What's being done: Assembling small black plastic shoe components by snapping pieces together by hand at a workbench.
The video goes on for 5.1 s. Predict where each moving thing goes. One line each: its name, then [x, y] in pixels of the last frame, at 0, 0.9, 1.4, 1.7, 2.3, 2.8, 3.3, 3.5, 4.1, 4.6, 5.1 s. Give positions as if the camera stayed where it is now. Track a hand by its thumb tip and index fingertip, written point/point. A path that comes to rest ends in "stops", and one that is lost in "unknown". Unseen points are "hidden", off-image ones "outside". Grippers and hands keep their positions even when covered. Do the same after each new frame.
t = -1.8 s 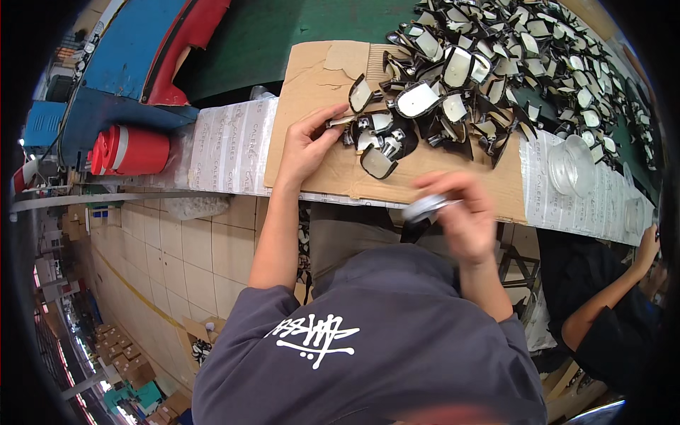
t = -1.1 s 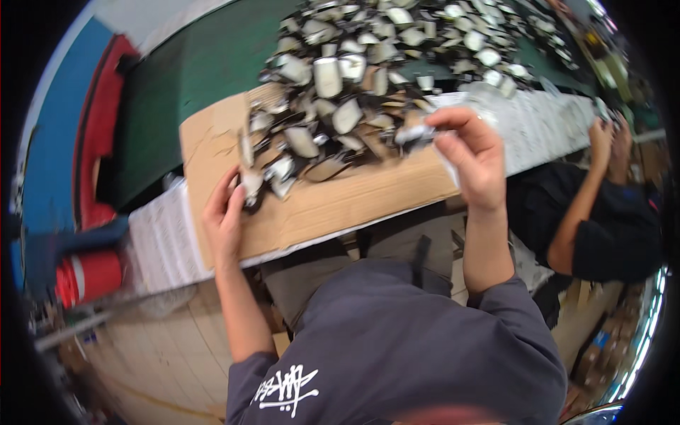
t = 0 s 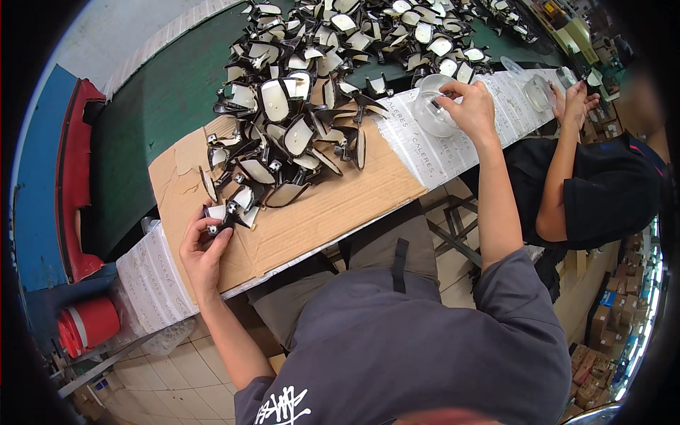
metal clip with white cloth pad: [439, 102] [433, 89] [424, 85] [397, 115] [285, 253] [307, 264] [297, 239] [297, 230] [304, 244] [321, 198] [329, 185]
black shoe heel with cream inside: [219, 218] [219, 217] [200, 219] [228, 223] [272, 248] [272, 246] [289, 254] [291, 253] [289, 244] [278, 248] hidden
left hand: [227, 233]/[218, 223] [225, 230]/[212, 226] [212, 228]/[199, 225] [242, 243]/[208, 208] [295, 257]/[262, 229] [288, 256]/[256, 227] [303, 268]/[280, 228] [304, 268]/[283, 228] [303, 265]/[273, 225] [290, 269]/[265, 229] [222, 326]/[201, 289]
right hand: [440, 100]/[444, 91] [441, 94]/[440, 83] [433, 92]/[433, 81] [415, 122]/[411, 100] [306, 254]/[296, 241] [327, 269]/[317, 248] [315, 245]/[306, 226] [315, 235]/[307, 214] [319, 247]/[311, 231] [334, 199]/[331, 182] [340, 187]/[339, 168]

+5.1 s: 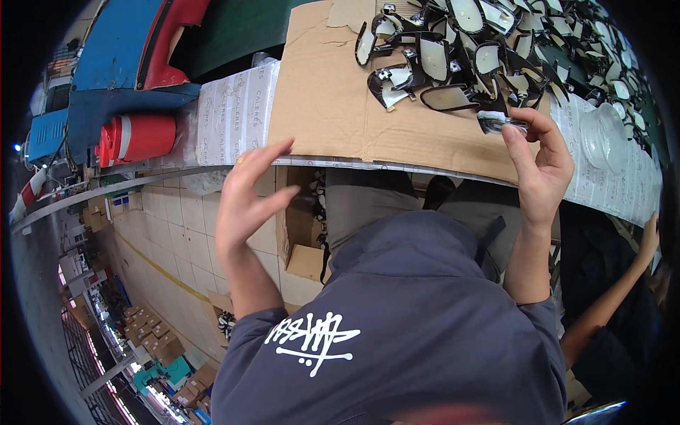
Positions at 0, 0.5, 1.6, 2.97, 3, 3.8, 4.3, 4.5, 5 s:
metal clip with white cloth pad: [496, 122] [485, 149] [429, 171] [455, 137] [455, 137] [467, 130] [439, 148] [432, 151] [492, 118]
black shoe heel with cream inside: [389, 88] [371, 108] [402, 137] [412, 143] [413, 143] [407, 145] [409, 156] [411, 157] [329, 191]
left hand: [288, 191]/[291, 143] [368, 106]/[362, 91] [409, 157]/[398, 110] [414, 171]/[408, 119] [414, 171]/[408, 120] [406, 170]/[400, 121] [409, 179]/[410, 127] [411, 179]/[413, 129] [312, 210]/[332, 164]
right hand: [505, 131]/[514, 114] [494, 158]/[502, 138] [443, 186]/[453, 159] [464, 147]/[475, 129] [464, 146]/[475, 129] [473, 137]/[483, 124] [452, 159]/[458, 135] [442, 167]/[446, 144] [499, 131]/[512, 113]

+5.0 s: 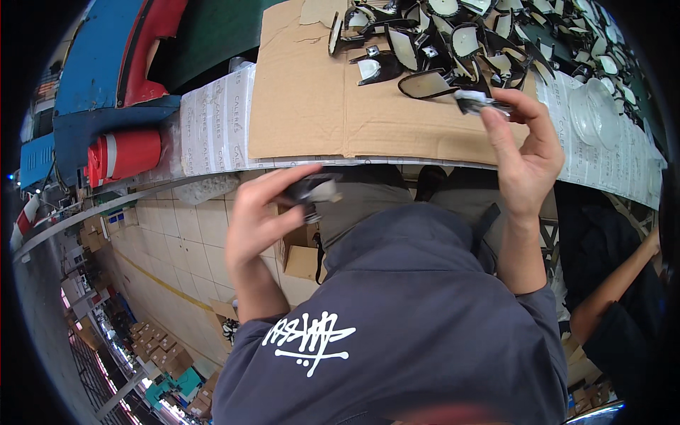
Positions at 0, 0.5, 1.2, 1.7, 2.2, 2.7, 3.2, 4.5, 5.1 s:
metal clip with white cloth pad: [476, 102] [479, 109] [428, 128] [409, 139] [424, 158] [419, 126] [416, 142] [473, 125] [414, 106]
black shoe heel with cream inside: [377, 69] [374, 67] [363, 122] [380, 138] [380, 134] [392, 153] [389, 143] hidden hidden
black shoe heel with cream inside: [338, 35] [338, 35] [338, 35] [338, 35] [338, 35] [338, 35] [338, 35] [338, 24] [380, 105]
left hand: [299, 212]/[315, 164] [378, 77]/[358, 50] [379, 139]/[369, 100] [395, 154]/[384, 108] [383, 155]/[373, 107] [391, 175]/[396, 125] [395, 170]/[391, 118] [338, 38]/[325, 19] [357, 114]/[368, 96]
right hand: [485, 114]/[496, 94] [489, 120]/[501, 101] [444, 143]/[452, 114] [424, 160]/[434, 138] [440, 174]/[450, 142] [433, 139]/[441, 118] [430, 154]/[435, 135] [482, 132]/[490, 115] [428, 127]/[438, 102]

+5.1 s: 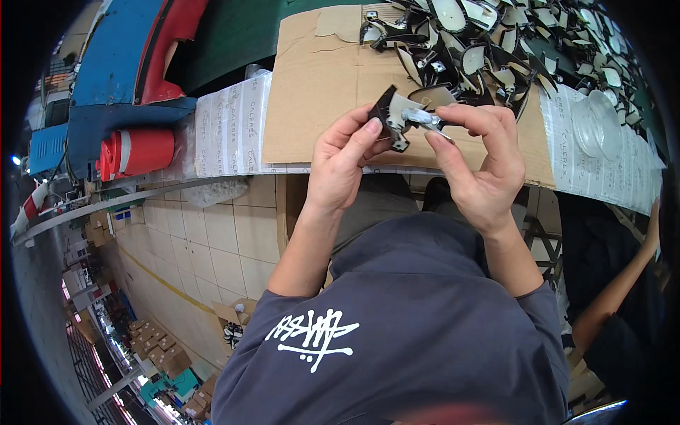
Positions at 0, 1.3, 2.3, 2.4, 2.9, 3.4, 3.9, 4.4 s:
metal clip with white cloth pad: [423, 118] [429, 140] [428, 142] [430, 138] [473, 117] [489, 111] [501, 121] [537, 116]
black shoe heel with cream inside: [392, 116] [396, 142] [398, 142] [397, 144] [360, 145] hidden hidden hidden
black shoe heel with cream inside: [431, 97] [431, 97] [431, 97] [431, 97] [431, 97] [431, 97] [446, 103] [424, 117]
left hand: [370, 124]/[381, 107] [379, 140]/[390, 123] [375, 140]/[386, 129] [373, 140]/[384, 130] [324, 140]/[346, 137] [352, 117]/[350, 107] [456, 113]/[446, 109] [443, 122]/[429, 99]
right hand: [436, 138]/[445, 114] [443, 155]/[450, 130] [438, 155]/[447, 137] [442, 150]/[451, 132] [479, 125]/[490, 110] [502, 118]/[508, 104] [516, 127]/[519, 112] [558, 127]/[549, 106]

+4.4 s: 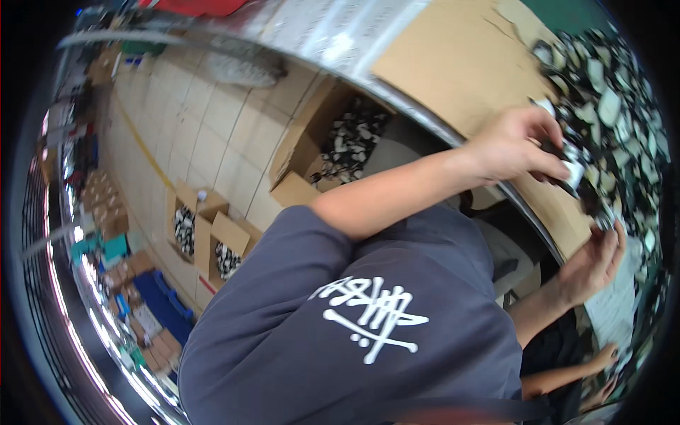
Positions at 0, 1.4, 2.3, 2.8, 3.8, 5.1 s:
metal clip with white cloth pad: [603, 220] [546, 188] [561, 191] [574, 190] [567, 205] [551, 202]
black shoe heel with cream inside: [561, 165] [534, 184] [542, 176] [522, 156] hidden hidden
black shoe heel with cream inside: hidden [551, 120] [551, 120] [551, 120] [551, 128] [539, 177]
left hand: [564, 176]/[561, 147] [510, 195]/[536, 153] [511, 186]/[528, 140] [484, 164]/[502, 122] [542, 118]/[545, 107] [513, 185]/[539, 149]
right hand: [612, 240]/[615, 221] [545, 205]/[564, 198] [557, 203]/[572, 202] [578, 200]/[586, 195] [572, 212]/[579, 205] [551, 218]/[576, 207]

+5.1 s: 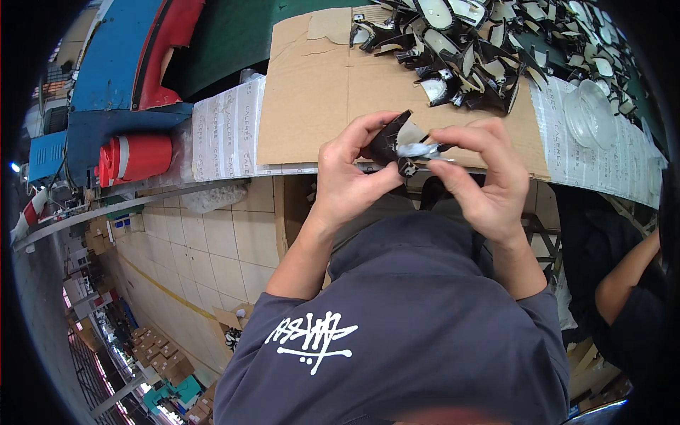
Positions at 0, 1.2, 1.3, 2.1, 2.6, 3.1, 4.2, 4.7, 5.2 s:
metal clip with white cloth pad: [421, 151] [448, 121] [449, 125] [442, 115] [456, 123] [455, 136] [460, 133] [461, 135] [455, 128]
black shoe heel with cream inside: [396, 141] [393, 147] [393, 149] [397, 156] [378, 138] hidden hidden hidden hidden
black shoe heel with cream inside: hidden hidden hidden hidden [389, 42] [389, 42] [350, 79] [369, 127] [407, 134]
left hand: [398, 163]/[395, 116] [393, 172]/[386, 123] [389, 172]/[387, 125] [393, 181]/[393, 135] [377, 167]/[373, 118] [273, 216]/[269, 184] [351, 88]/[334, 50] [341, 98]/[370, 94] [392, 141]/[406, 120]
right hand: [438, 161]/[446, 132] [457, 132]/[465, 113] [460, 136]/[466, 117] [453, 127]/[461, 110] [469, 123]/[472, 108] [468, 131]/[467, 118] [473, 130]/[470, 117] [477, 131]/[472, 116] [468, 141]/[471, 115]

